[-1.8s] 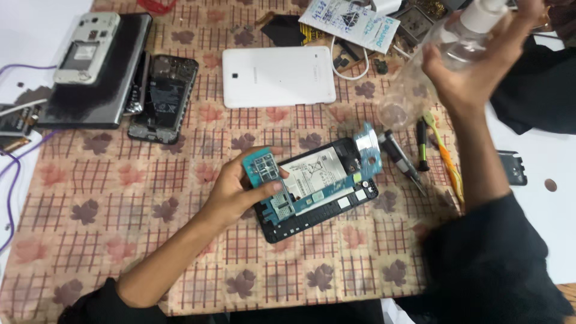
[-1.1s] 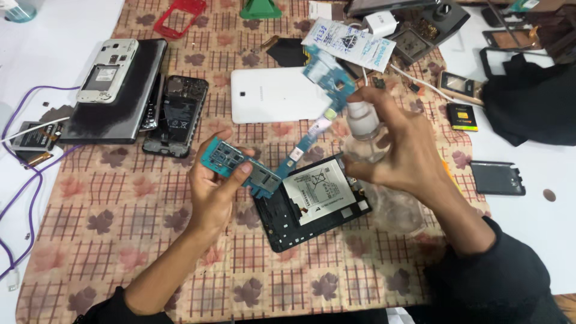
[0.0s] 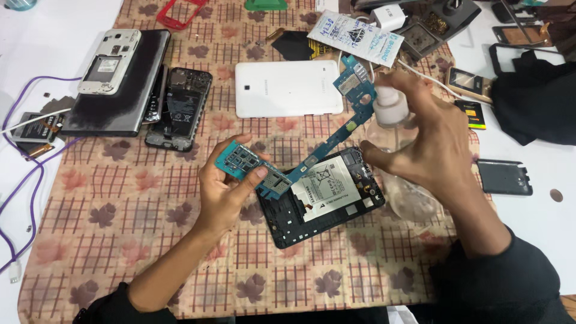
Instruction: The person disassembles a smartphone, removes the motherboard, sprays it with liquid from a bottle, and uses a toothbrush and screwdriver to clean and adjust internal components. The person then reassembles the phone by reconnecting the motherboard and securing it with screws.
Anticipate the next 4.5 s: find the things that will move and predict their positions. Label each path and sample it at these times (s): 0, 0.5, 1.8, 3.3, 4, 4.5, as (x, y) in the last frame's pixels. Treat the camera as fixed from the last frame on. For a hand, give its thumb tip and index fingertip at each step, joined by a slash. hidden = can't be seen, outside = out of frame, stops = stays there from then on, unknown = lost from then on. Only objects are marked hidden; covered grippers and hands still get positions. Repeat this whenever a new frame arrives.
blue motherboard: (311, 161) (309, 159) (301, 150) (328, 227) (322, 222) (320, 223)
clear spray bottle: (402, 157) (406, 151) (443, 96) (438, 84) stops
left hand: (263, 171)/(251, 139) (261, 167)/(249, 138) (253, 160)/(242, 133) (295, 219)/(288, 197) (289, 216)/(278, 175) (286, 217)/(273, 178)
right hand: (369, 146)/(384, 83) (387, 137)/(404, 85) (483, 76)/(545, 28) (344, 222)/(329, 210) (345, 232)/(330, 214) (345, 231)/(333, 218)

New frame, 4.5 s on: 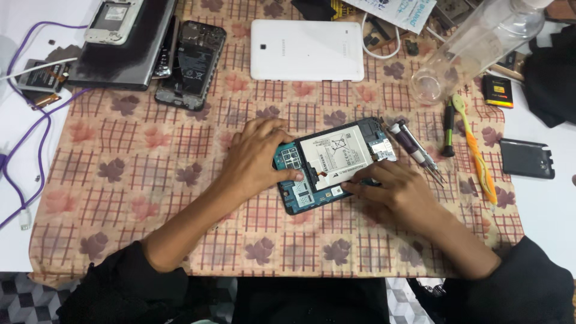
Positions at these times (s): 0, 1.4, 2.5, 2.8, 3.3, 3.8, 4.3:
blue motherboard: (333, 192) (341, 191) (339, 192) (337, 193) (334, 191) (325, 180) (326, 179)
open black phone body with white battery: (335, 166) (348, 162) (343, 165) (341, 166) (341, 163) (337, 153) (335, 150)
left hand: (298, 185)/(287, 144) (298, 177)/(316, 170) (304, 178)/(307, 156) (302, 180)/(301, 150) (316, 226)/(293, 143) (306, 203)/(318, 124) (305, 203)/(313, 125)
right hand: (358, 202)/(347, 188) (401, 165)/(386, 154) (408, 168)/(387, 155) (396, 182)/(381, 159) (394, 179)/(381, 160) (394, 164)/(380, 151) (387, 164)/(379, 151)

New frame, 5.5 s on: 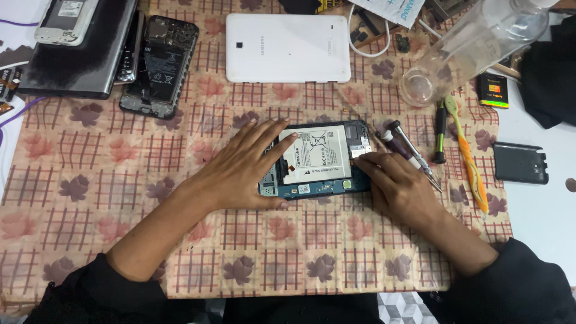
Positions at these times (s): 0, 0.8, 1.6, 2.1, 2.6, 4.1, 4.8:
orange and yellow toothbrush: (467, 155) (467, 155) (415, 168) (346, 216) (404, 195) (391, 201) (395, 208)
left hand: (281, 212)/(293, 132) (281, 211)/(293, 132) (277, 170)/(285, 145) (273, 166)/(284, 151) (272, 164)/(284, 150) (272, 164)/(291, 156) (273, 165)/(292, 156)
right hand: (372, 177)/(359, 160) (387, 177)/(368, 160) (421, 186)/(413, 178) (358, 227)/(340, 208) (402, 229)/(399, 200) (397, 236)/(397, 196) (394, 238)/(393, 194)

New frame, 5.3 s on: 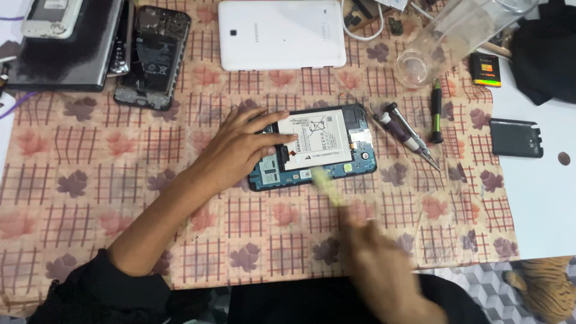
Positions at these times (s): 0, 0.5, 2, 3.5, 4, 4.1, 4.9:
orange and yellow toothbrush: (342, 210) (329, 202) (299, 160) (304, 138) (306, 143) (301, 138) (296, 175)
left hand: (274, 154)/(294, 143) (274, 153)/(292, 144) (264, 182)/(261, 86) (263, 191)/(253, 90) (263, 191)/(252, 89) (262, 191)/(252, 89) (261, 195)/(254, 94)
right hand: (355, 238)/(350, 205) (353, 235)/(336, 201) (338, 186)/(293, 149) (345, 163)/(303, 129) (336, 154)/(298, 136) (342, 153)/(299, 132) (324, 206)/(297, 162)

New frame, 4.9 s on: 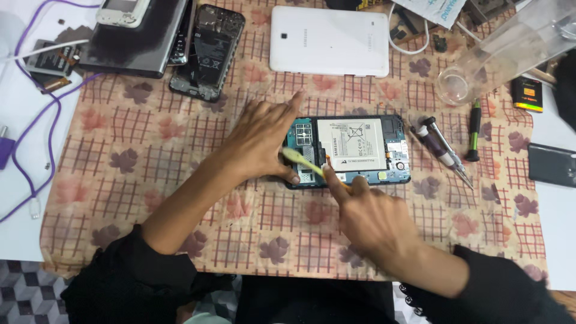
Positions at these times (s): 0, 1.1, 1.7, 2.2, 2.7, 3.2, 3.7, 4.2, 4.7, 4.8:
orange and yellow toothbrush: (327, 176) (369, 205) (364, 215) (398, 203) (419, 191) (494, 145) stops
green and black screwdriver: (474, 131) (474, 131) (474, 131) (474, 131) (474, 131) (474, 131) (487, 121) (500, 104) (418, 122) (422, 127)
left hand: (291, 192)/(295, 93) (286, 198)/(310, 127) (293, 191)/(308, 126) (291, 192)/(307, 127) (288, 187)/(305, 125) (254, 113)/(257, 70) (232, 100)/(234, 95) (232, 147)/(239, 139) (241, 142)/(245, 132) (251, 133)/(255, 127)
right hand: (353, 209)/(329, 163) (387, 234)/(368, 203) (374, 241)/(371, 219) (397, 229)/(396, 201) (439, 220)/(422, 192) (486, 159)/(496, 138) (484, 128)/(483, 121) (499, 106)/(518, 93) (414, 128)/(470, 89) (416, 130)/(478, 93)

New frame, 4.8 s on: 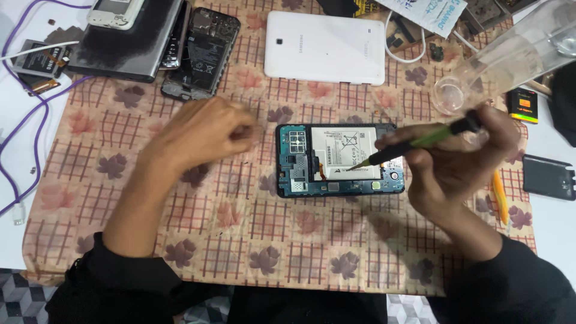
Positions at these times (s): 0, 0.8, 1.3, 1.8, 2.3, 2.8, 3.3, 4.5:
green and black screwdriver: (418, 143) (419, 191) (425, 206) (410, 198) (380, 176) (363, 128) (332, 149) (307, 163)
left hand: (245, 140)/(249, 133) (327, 184)/(310, 175) (327, 188)/(313, 181) (325, 183)/(315, 176) (320, 179)/(319, 159) (291, 159)/(283, 146) (289, 151)/(282, 150) (283, 153)/(278, 153)
right hand: (412, 144)/(475, 109) (415, 188)/(494, 181) (413, 217)/(415, 192) (437, 219)/(412, 193) (413, 182)/(364, 168) (342, 137)/(402, 104) (321, 159)/(354, 124) (305, 174)/(325, 150)

